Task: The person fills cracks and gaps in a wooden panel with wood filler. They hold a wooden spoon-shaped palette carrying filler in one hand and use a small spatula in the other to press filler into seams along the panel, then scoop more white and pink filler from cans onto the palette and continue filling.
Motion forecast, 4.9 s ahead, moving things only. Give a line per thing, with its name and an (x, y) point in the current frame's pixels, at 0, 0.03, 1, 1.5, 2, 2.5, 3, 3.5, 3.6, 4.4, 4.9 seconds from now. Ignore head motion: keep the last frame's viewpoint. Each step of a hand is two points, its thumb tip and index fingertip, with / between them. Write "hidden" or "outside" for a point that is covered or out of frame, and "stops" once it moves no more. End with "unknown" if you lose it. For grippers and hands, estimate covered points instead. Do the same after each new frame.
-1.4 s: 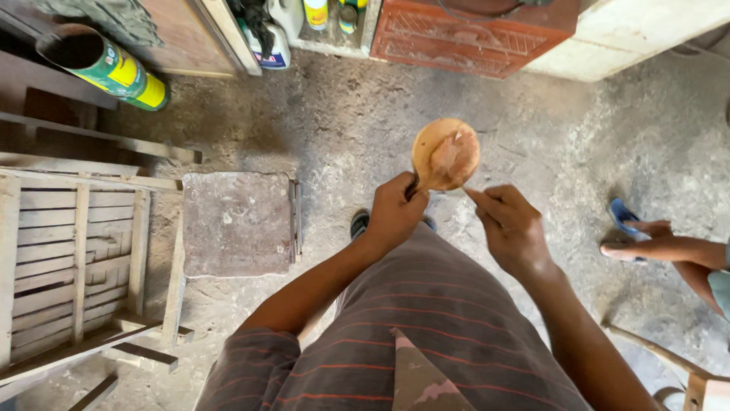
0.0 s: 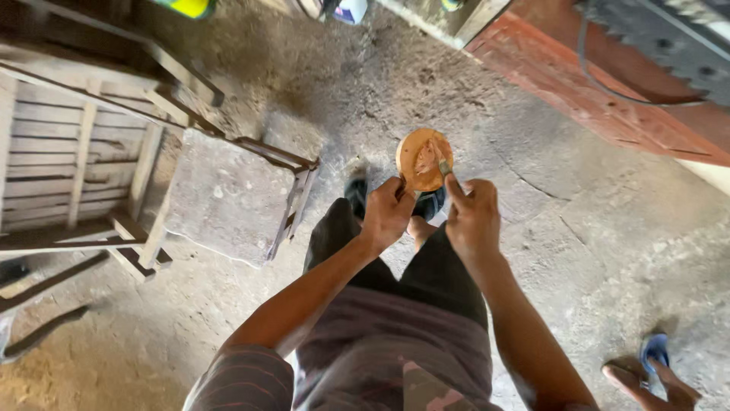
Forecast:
round wooden palette with filler: (424, 159) (422, 159) (429, 108) stops
small dark-handled spatula: (443, 166) (442, 166) (470, 110) (475, 104) (475, 109) (462, 66) (448, 69) (436, 73) (438, 73) (430, 71) (431, 77)
small filler can: (452, 3) (452, 4) hidden hidden (447, 34) (415, 77) stops
dark round can lid: (342, 115) (342, 115) (342, 115) (342, 115) (450, 22) (415, 71) (396, 46) (400, 46) (401, 48) (396, 47) (404, 51)
left hand: (410, 187)/(405, 191) (410, 183)/(405, 186) (429, 108)/(422, 109) (465, 23)/outside (444, 48)/(440, 4) (416, 85)/(414, 56) (407, 55)/(390, 29) (411, 55)/(395, 30) (411, 56)/(396, 30) (406, 55)/(389, 31) (412, 61)/(399, 34)
right hand: (457, 196)/(446, 172) (457, 190)/(445, 167) (474, 127)/(474, 113) (489, 113)/(488, 108) (488, 122)/(486, 114) (468, 87)/(467, 78) (429, 83)/(432, 79) (451, 76)/(449, 72) (453, 76)/(451, 72) (442, 76)/(444, 70) (446, 81)/(445, 77)

